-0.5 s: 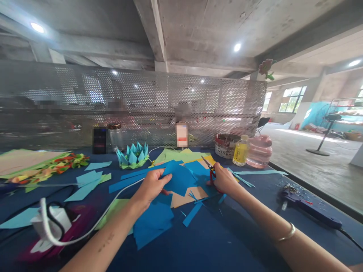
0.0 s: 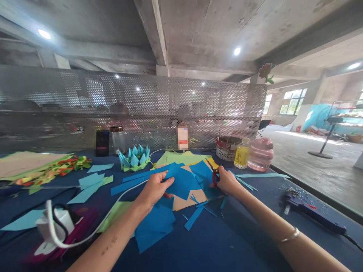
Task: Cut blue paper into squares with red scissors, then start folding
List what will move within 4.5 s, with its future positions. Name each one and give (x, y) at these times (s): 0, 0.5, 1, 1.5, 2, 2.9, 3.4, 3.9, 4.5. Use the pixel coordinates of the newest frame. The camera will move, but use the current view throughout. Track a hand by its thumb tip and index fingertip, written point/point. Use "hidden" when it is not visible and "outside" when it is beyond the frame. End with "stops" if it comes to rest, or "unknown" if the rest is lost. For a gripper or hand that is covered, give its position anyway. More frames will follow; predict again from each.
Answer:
red-handled scissors: (215, 174) (217, 180) (220, 183) (214, 188) (217, 187) (211, 178) (208, 181) (207, 180) (211, 177)
blue paper square: (181, 182) (180, 176) (188, 173) (187, 175) (185, 174) (187, 185) (188, 189) stops
blue paper strip: (202, 173) (202, 161) (210, 155) (210, 161) (205, 157) (204, 177) (199, 183) (197, 188) (196, 189)
left hand: (179, 177)/(178, 177) (177, 174)/(174, 173) (182, 175)/(177, 176) (183, 174)/(182, 175) (180, 173)/(175, 163) (182, 183)/(183, 187) (183, 186)/(182, 192) (187, 191)/(188, 193) (183, 194)/(190, 187)
right hand: (212, 186)/(216, 174) (206, 175)/(213, 170) (208, 174)/(214, 177) (203, 178)/(207, 180) (202, 176)/(205, 178) (204, 181)/(208, 175) (201, 188)/(207, 182) (206, 184)/(206, 181) (205, 179)/(208, 174)

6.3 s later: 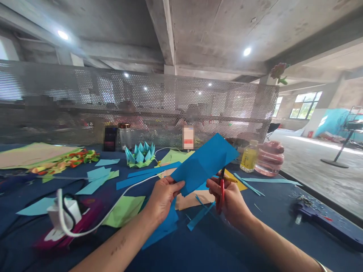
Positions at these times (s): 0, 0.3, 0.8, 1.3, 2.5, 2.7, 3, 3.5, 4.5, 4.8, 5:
blue paper square: (190, 174) (190, 175) (190, 177) (191, 179) (193, 177) (193, 178) (193, 177) (192, 176) (187, 172) (177, 165) (176, 164)
blue paper strip: (205, 162) (205, 162) (205, 164) (207, 166) (208, 166) (209, 166) (208, 166) (208, 166) (202, 163) (191, 156) (190, 155)
left hand: (189, 181)/(186, 179) (191, 182)/(189, 181) (192, 183)/(189, 181) (193, 187)/(187, 188) (185, 178)/(181, 182) (185, 178)/(182, 181) (186, 179)/(183, 182) (190, 180)/(177, 185) (187, 175)/(186, 174) (177, 168)/(175, 169) (177, 166)/(179, 165)
right hand: (207, 180)/(214, 176) (208, 178)/(213, 176) (208, 178)/(213, 175) (207, 179)/(213, 180) (207, 179)/(215, 182) (207, 179)/(215, 182) (207, 179)/(215, 181) (207, 179)/(214, 182) (213, 173)/(217, 174) (209, 177)/(203, 185) (207, 180)/(202, 194)

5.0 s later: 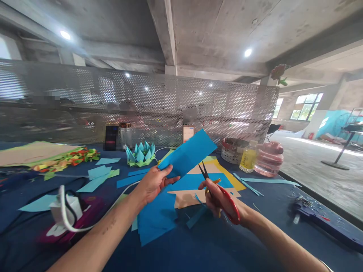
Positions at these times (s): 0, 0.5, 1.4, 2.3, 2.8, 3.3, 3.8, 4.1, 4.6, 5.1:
blue paper square: (176, 163) (181, 168) (181, 169) (181, 168) (185, 172) (186, 172) (189, 175) (189, 176) (191, 180) (191, 183)
blue paper strip: (190, 154) (197, 160) (197, 160) (198, 159) (204, 164) (204, 164) (204, 168) (201, 170) (204, 173) (201, 176)
left hand: (177, 164)/(179, 164) (181, 169)/(177, 172) (181, 170)/(174, 174) (183, 168)/(174, 175) (185, 173)/(175, 176) (184, 173)/(177, 175) (187, 175)/(181, 177) (188, 176)/(182, 177) (192, 179)/(196, 177) (193, 181)/(195, 175)
right hand: (206, 179)/(201, 193) (201, 185)/(205, 200) (199, 186)/(203, 198) (201, 191)/(209, 199) (202, 187)/(211, 200) (202, 188)/(210, 199) (203, 187)/(213, 199) (203, 187)/(213, 198) (205, 186)/(216, 203) (203, 189)/(215, 200)

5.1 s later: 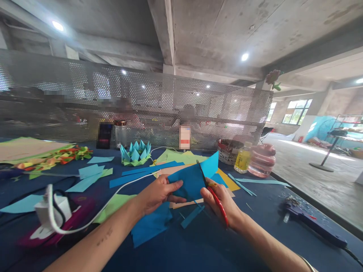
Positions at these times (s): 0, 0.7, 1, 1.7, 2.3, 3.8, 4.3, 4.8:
red-handled scissors: (210, 190) (210, 190) (214, 186) (209, 191) (217, 183) (206, 194) stops
blue paper square: (187, 182) (188, 183) (188, 185) (187, 210) (191, 186) (173, 171) (175, 173) (176, 173)
blue paper offcut: hidden (206, 167) (200, 210) stops
left hand: (188, 181)/(191, 174) (188, 180)/(190, 182) (188, 181)/(190, 182) (189, 201)/(184, 207) (196, 188)/(196, 193) (178, 168)/(178, 166) (179, 170)/(178, 172) (180, 170)/(179, 175)
right hand: (199, 188)/(210, 199) (197, 186)/(206, 196) (202, 178)/(205, 187) (194, 193)/(200, 195) (203, 175)/(208, 184) (194, 191)/(198, 201) (193, 193)/(199, 203) (194, 193)/(203, 205)

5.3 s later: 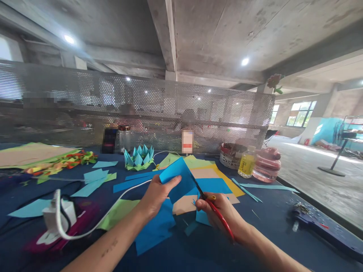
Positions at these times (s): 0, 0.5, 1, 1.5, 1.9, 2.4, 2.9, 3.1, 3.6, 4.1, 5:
red-handled scissors: (208, 201) (209, 202) (210, 202) (211, 203) (211, 203) (212, 202) (212, 201) (213, 200) (213, 200) (213, 199) (215, 196)
blue paper square: (179, 178) (182, 182) (183, 184) (185, 187) (185, 188) (187, 191) (188, 193) (189, 194) (190, 198) (190, 199) (189, 188)
left hand: (183, 177)/(183, 177) (187, 179)/(186, 180) (188, 180)/(189, 178) (191, 183)/(192, 180) (192, 184)/(193, 180) (195, 189)/(197, 187) unknown
right hand: (193, 198)/(205, 212) (196, 199)/(209, 212) (197, 199)/(206, 213) (198, 199)/(208, 211) (198, 197)/(207, 212) (199, 198)/(207, 212) (200, 198)/(211, 209) (200, 197)/(211, 210) (201, 198)/(212, 210) (198, 197)/(215, 209) (202, 192)/(203, 196)

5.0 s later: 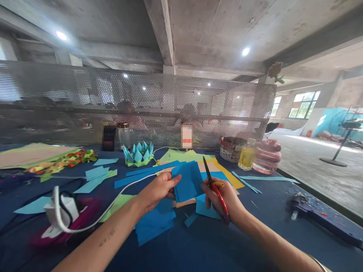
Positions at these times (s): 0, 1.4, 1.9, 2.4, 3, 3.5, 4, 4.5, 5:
red-handled scissors: (214, 188) (221, 180) (218, 180) (218, 178) (228, 162) (223, 174) (219, 176) (214, 181) (214, 180)
blue paper square: (188, 181) (185, 178) (180, 175) (179, 174) (180, 174) (195, 180) (193, 178) stops
blue paper offcut: (206, 208) (206, 208) (206, 208) (212, 202) (212, 175) (209, 168) hidden hidden hidden
left hand: (188, 176)/(181, 184) (190, 178)/(182, 184) (182, 175)/(167, 181) (180, 173)/(176, 178) (182, 172)/(170, 178) (191, 184)/(188, 183) (190, 181)/(187, 178) (191, 179)/(187, 177) (189, 178)/(185, 184)
right hand: (201, 185)/(202, 189) (210, 178)/(214, 179) (220, 192)/(215, 182) (220, 191)/(215, 180) (221, 170)/(226, 163) (213, 171)/(223, 168) (212, 168)/(212, 167) (204, 179)/(209, 176) (204, 180)/(208, 175)

